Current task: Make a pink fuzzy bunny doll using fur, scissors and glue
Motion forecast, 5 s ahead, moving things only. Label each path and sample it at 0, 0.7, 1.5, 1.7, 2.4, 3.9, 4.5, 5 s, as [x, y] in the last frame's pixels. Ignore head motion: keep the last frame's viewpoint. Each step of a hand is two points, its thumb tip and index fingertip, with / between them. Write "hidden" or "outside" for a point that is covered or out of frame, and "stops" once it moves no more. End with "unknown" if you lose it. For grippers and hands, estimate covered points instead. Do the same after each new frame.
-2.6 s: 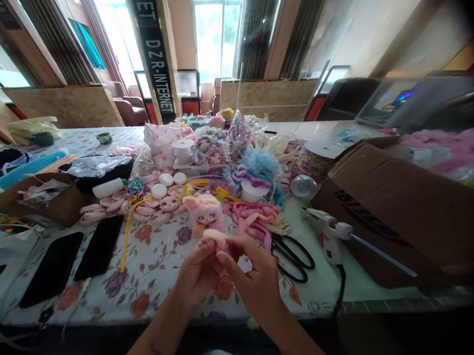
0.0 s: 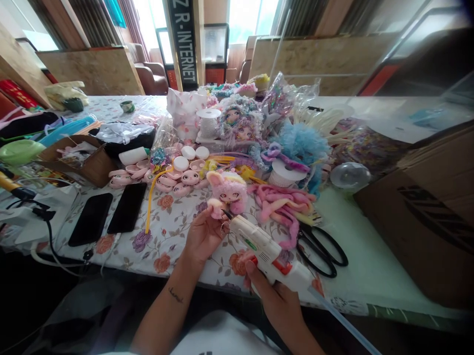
right hand: [246, 258]/[244, 268] [245, 258]/[242, 271] [245, 258]/[241, 270] [247, 257]/[241, 267] [246, 258]/[243, 273] [245, 262]/[248, 286] [245, 262]/[250, 291] [245, 262]/[247, 286]

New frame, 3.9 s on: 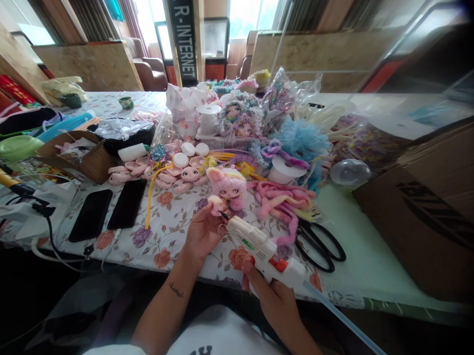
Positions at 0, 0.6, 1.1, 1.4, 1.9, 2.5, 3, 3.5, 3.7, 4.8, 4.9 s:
right hand: [245, 256]/[247, 280] [245, 257]/[249, 285] [245, 257]/[247, 280] [244, 257]/[242, 267] [242, 260]/[239, 270] [245, 254]/[243, 270] [245, 255]/[243, 268] [244, 257]/[244, 275] [244, 258]/[241, 266] stops

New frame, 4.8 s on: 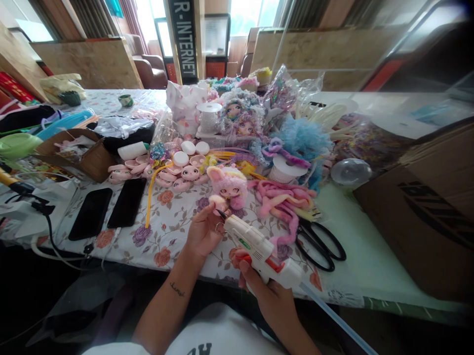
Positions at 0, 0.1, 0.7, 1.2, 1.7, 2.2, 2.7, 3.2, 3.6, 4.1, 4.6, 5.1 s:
white hot glue gun: [261, 249] [264, 250] [265, 250] [263, 252] [324, 248] [389, 229] [383, 221] [380, 218] stops
small pink and yellow fuzzy ear piece: [218, 203] [218, 204] [215, 203] [210, 194] [213, 193] [229, 212] [230, 203] [246, 205] [253, 202] [262, 197] [278, 175] [269, 173]
left hand: [215, 202]/[216, 208] [216, 202]/[217, 207] [214, 201]/[216, 203] [209, 192]/[212, 197] [211, 193]/[209, 194] [232, 213]/[226, 212] [234, 205]/[230, 201] [251, 208]/[248, 202] [254, 207]/[243, 206] [253, 200]/[251, 199] [237, 205]/[241, 195] [225, 210]/[218, 192]
right hand: [244, 258]/[237, 268] [243, 260]/[237, 264] [245, 256]/[240, 256] [245, 261]/[238, 261] [290, 248]/[283, 246] [368, 233]/[370, 239] [367, 239]/[369, 242] [269, 208]/[267, 200] [255, 210]/[254, 206] [261, 203]/[259, 202] [282, 172]/[279, 177] [271, 170]/[265, 173]

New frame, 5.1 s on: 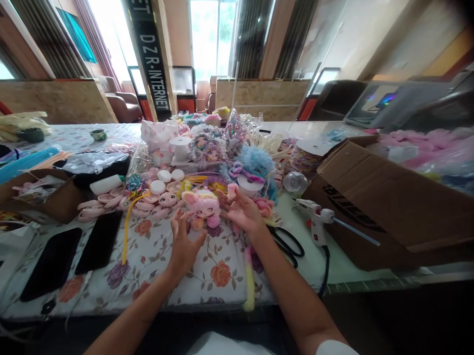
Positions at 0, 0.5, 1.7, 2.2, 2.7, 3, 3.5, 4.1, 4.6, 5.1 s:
pink fuzzy bunny doll head: [204, 206] [202, 206] [211, 225] [212, 229] [209, 220] [212, 215] [211, 214] [211, 209] stops
small pink and yellow fuzzy ear piece: [233, 191] [230, 193] [250, 213] [243, 218] [239, 215] [237, 214] [236, 215] [226, 203] [235, 199] [228, 196]
left hand: [201, 230]/[193, 214] [203, 216]/[193, 196] [209, 240]/[197, 215] [208, 240]/[207, 214] [205, 230]/[200, 211] [204, 227]/[212, 215] [202, 230]/[209, 223] [203, 231]/[209, 223] [203, 231]/[210, 222] [209, 234]/[211, 219]
right hand: [233, 189]/[230, 192] [232, 190]/[231, 194] [252, 208]/[246, 211] [245, 215]/[245, 221] [242, 211]/[235, 213] [240, 209]/[236, 213] [240, 209]/[233, 212] [229, 199]/[224, 198] [240, 196]/[236, 194] [233, 192]/[231, 195]

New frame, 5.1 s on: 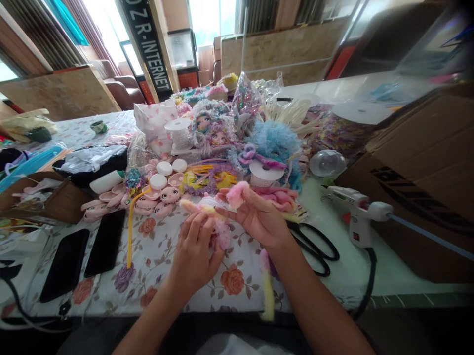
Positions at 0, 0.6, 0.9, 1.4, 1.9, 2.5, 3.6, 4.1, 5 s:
small pink and yellow fuzzy ear piece: [237, 194] [235, 199] [236, 199] [238, 199] [238, 205] [237, 202] [233, 207] [227, 203] [228, 196]
left hand: [217, 239]/[217, 222] [220, 228]/[219, 221] [218, 230]/[220, 222] [217, 231]/[214, 224] [217, 232]/[215, 224] [216, 226]/[215, 218] [214, 229]/[218, 224] stops
right hand: [244, 189]/[241, 192] [242, 192]/[238, 196] [242, 193]/[239, 196] [245, 193]/[242, 196] [242, 202]/[232, 196] [243, 196]/[233, 199] [236, 204]/[226, 195] [231, 197]/[224, 196] [235, 190]/[232, 191]

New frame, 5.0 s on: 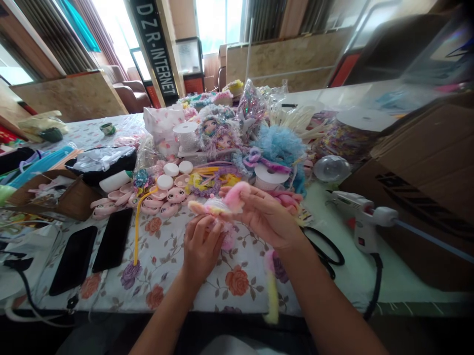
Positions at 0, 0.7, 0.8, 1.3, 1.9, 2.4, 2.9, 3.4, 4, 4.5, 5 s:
small pink and yellow fuzzy ear piece: [236, 196] [239, 193] [243, 196] [246, 202] [245, 203] [243, 204] [236, 211] [232, 214] [229, 215] stops
left hand: [220, 231]/[224, 225] [220, 231]/[223, 225] [220, 230]/[223, 224] [220, 231]/[224, 225] [220, 230]/[224, 225] [221, 231]/[225, 225] [221, 231]/[224, 225] [220, 231]/[224, 224] [219, 230]/[224, 224] [220, 230]/[225, 224] [215, 230]/[208, 193]
right hand: [243, 191]/[240, 191] [244, 188]/[241, 187] [246, 192]/[241, 190] [251, 198]/[243, 193] [251, 199]/[252, 199] [248, 199]/[246, 196] [236, 210]/[236, 210] [234, 214]/[233, 213] [229, 214]/[229, 217] stops

